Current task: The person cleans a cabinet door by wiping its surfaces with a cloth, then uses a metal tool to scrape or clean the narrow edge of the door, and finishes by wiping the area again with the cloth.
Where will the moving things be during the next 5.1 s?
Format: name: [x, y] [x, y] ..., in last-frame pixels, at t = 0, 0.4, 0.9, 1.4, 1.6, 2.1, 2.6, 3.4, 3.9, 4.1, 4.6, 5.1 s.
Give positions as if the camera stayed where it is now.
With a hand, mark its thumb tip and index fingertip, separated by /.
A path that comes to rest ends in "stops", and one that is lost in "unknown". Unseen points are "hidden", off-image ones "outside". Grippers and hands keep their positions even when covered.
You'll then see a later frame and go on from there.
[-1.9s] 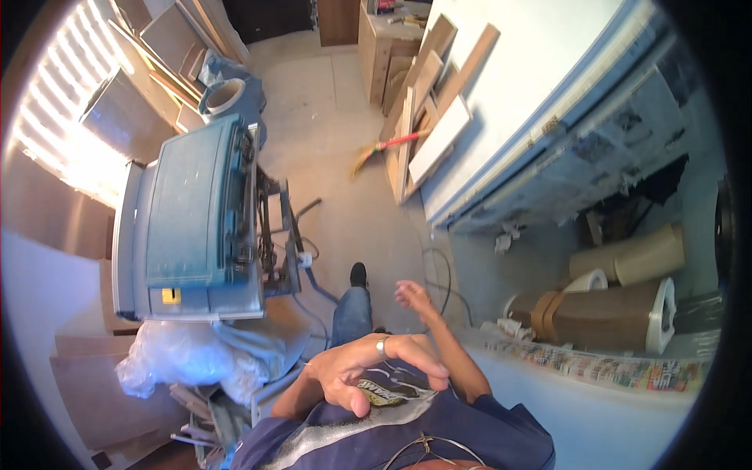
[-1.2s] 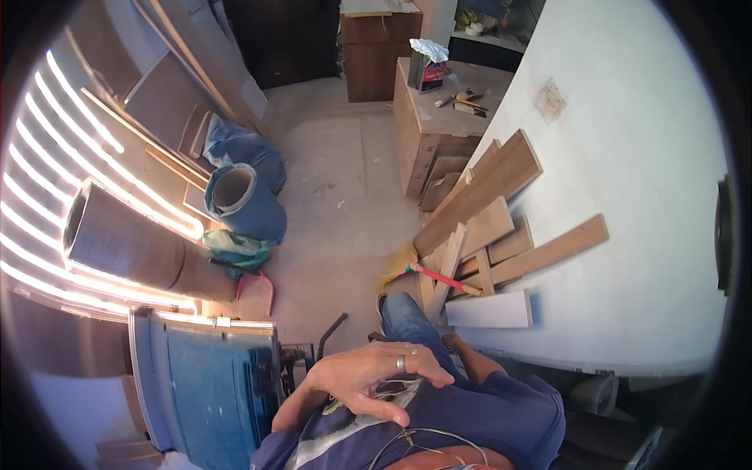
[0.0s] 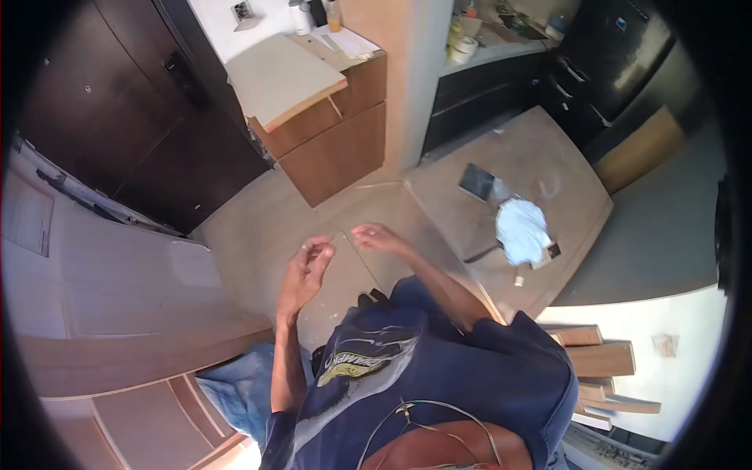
beige edge banding strip: hidden hidden hidden hidden hidden hidden hidden [341, 50] [366, 43] [375, 102] [357, 113] [325, 125]
left hand: [342, 267]/[341, 256] [265, 142]/[266, 145] [263, 128]/[259, 139] [260, 117]/[259, 126] [265, 125]/[264, 134] [248, 147]/[244, 145] [245, 162]/[242, 157] [261, 106]/[260, 99] [323, 71]/[330, 48] [333, 121]/[348, 93] [321, 134]/[328, 125] [297, 155]/[299, 159]
right hand: [362, 243]/[357, 239] [344, 87]/[347, 81] [335, 76]/[343, 79] [337, 61]/[346, 64] [340, 67]/[348, 70] [341, 102]/[339, 84] [342, 97]/[341, 84] [358, 65]/[364, 64] [391, 46]/[400, 40] [397, 93]/[405, 87] [376, 99]/[378, 96] [352, 97]/[353, 101]

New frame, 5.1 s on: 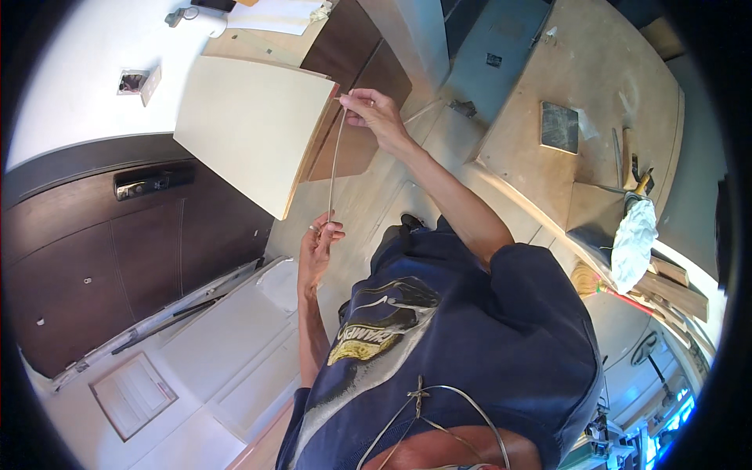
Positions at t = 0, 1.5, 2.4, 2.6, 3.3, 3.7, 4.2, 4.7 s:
beige edge banding strip: [336, 159] [317, 152] [314, 153] [311, 156] [307, 166] [315, 157] [331, 149] [309, 167]
left hand: [332, 224]/[335, 214] [305, 223]/[316, 219] [296, 217]/[295, 216] [295, 215]/[296, 212] [285, 223]/[289, 214] [286, 222]/[289, 214] [249, 209]/[248, 200] [288, 100]/[289, 86]
right hand: [344, 99]/[347, 96] [329, 89]/[339, 89] [320, 119]/[340, 108] [311, 141]/[330, 127] [311, 144]/[325, 132] [316, 142]/[331, 130] [369, 71]/[367, 72] [353, 92]/[360, 81]

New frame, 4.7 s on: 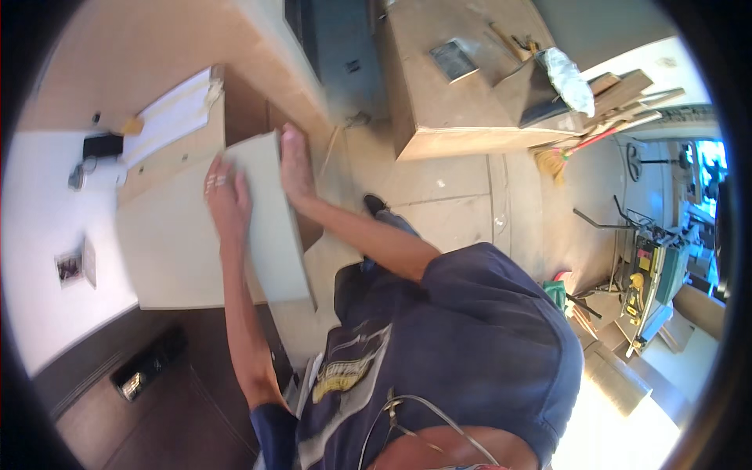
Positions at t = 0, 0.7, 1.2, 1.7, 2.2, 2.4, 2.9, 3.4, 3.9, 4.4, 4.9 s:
cream cabinet door panel: [209, 233] [206, 224] [209, 227] [211, 215] [208, 220] [202, 217] [196, 229] [202, 237] [207, 231] [201, 226] [203, 225]
beige edge banding strip: [296, 229] [307, 230] [325, 200] [303, 220] stops
long metal blade tool with pale handle: [503, 47] [503, 47] [503, 47] [503, 47] [503, 47] [503, 47] [508, 47] [599, 84] [613, 118] [382, 116] [373, 110]
left hand: [238, 175]/[232, 162] [254, 144]/[246, 131] [255, 143]/[245, 130] [254, 139]/[248, 125] [244, 148]/[240, 136] [230, 158]/[224, 149] [212, 171]/[205, 171] [216, 174]/[211, 171] [232, 153]/[226, 142] [241, 147]/[237, 134] [245, 146]/[240, 134]
right hand: [293, 133]/[288, 126] [315, 205]/[316, 181] [300, 99]/[304, 97] [325, 237]/[326, 211] [512, 176]/[513, 170] [567, 146]/[568, 141] [540, 94]/[542, 84] [592, 93]/[598, 87] [619, 117]/[608, 103] [359, 108]/[363, 108] [344, 104]/[349, 103]

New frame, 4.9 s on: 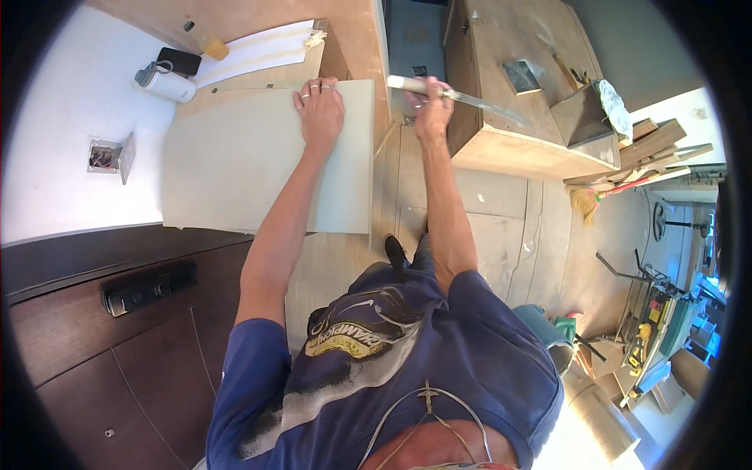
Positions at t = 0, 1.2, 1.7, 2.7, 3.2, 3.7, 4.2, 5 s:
cream cabinet door panel: [263, 160] [277, 155] [278, 160] stops
long metal blade tool with pale handle: [452, 95] [464, 139] [449, 142] [444, 198] [465, 227] [437, 236] [463, 227] [441, 189]
left hand: [334, 92]/[332, 81] [354, 81]/[351, 79] [354, 80]/[351, 77] [354, 75]/[350, 73] [351, 73]/[343, 76] [352, 73]/[343, 79] [350, 73]/[340, 80] [355, 75]/[348, 77]
right hand: [432, 79]/[435, 82] [464, 130]/[455, 129] [445, 134]/[436, 132] [442, 192]/[434, 190] [464, 221]/[455, 218] [436, 232]/[429, 228] [454, 221]/[448, 216] [435, 182]/[431, 179]

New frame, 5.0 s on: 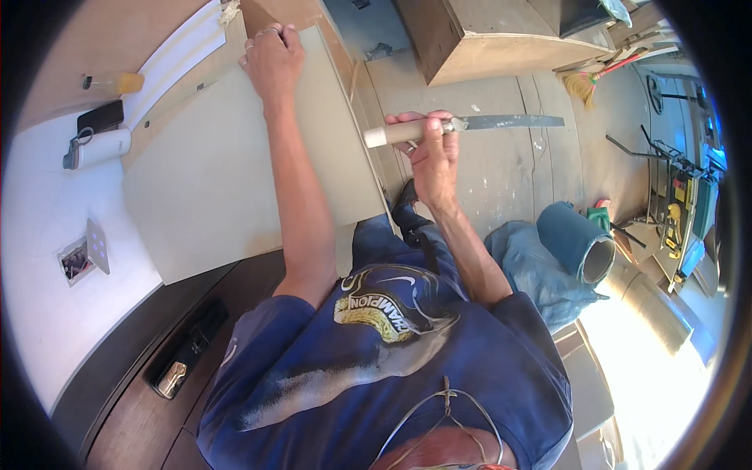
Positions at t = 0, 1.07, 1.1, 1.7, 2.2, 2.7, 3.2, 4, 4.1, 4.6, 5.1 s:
long metal blade tool with pale handle: [458, 125] [433, 18] [439, 15] outside [405, 21] [443, 90] [500, 152] [488, 191] [503, 186] [480, 176] [470, 137]
right hand: [446, 116]/[437, 114] [412, 18]/[410, 19] [416, 11]/[414, 12] outside [396, 20]/[397, 20] [427, 88]/[426, 84] [457, 145]/[453, 138] [451, 178]/[446, 169] [459, 173]/[455, 165] [447, 167]/[446, 160] [429, 133]/[428, 128]

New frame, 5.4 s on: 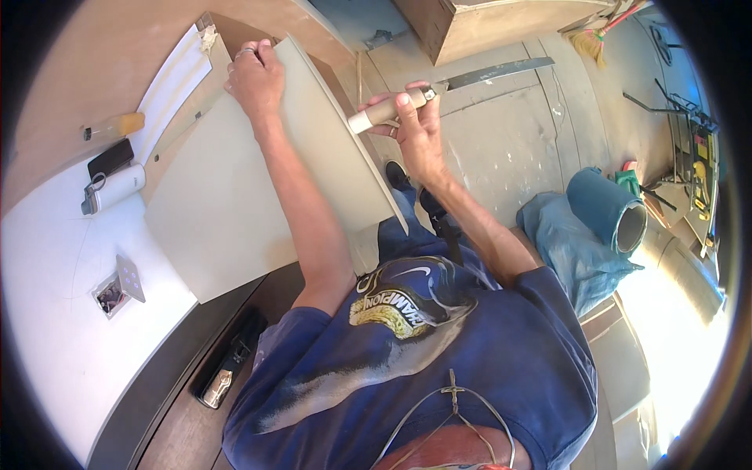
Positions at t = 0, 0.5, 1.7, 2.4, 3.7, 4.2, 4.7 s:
cream cabinet door panel: [259, 182] [262, 183] [266, 185] [246, 170] [222, 169] stops
beige edge banding strip: [350, 129] [350, 129] [350, 129] [342, 122] [313, 111] [313, 111] hidden
long metal blade tool with pale handle: [439, 88] [429, 29] outside outside stops
left hand: [264, 44]/[263, 50] [268, 46]/[268, 53] [273, 40]/[271, 45] [240, 104]/[239, 100] [617, 75]/[615, 62] unknown
right hand: [409, 91]/[409, 86] [388, 28]/[389, 26] outside [350, 156]/[357, 121] [599, 131]/[597, 119] [628, 45]/[627, 32] unknown

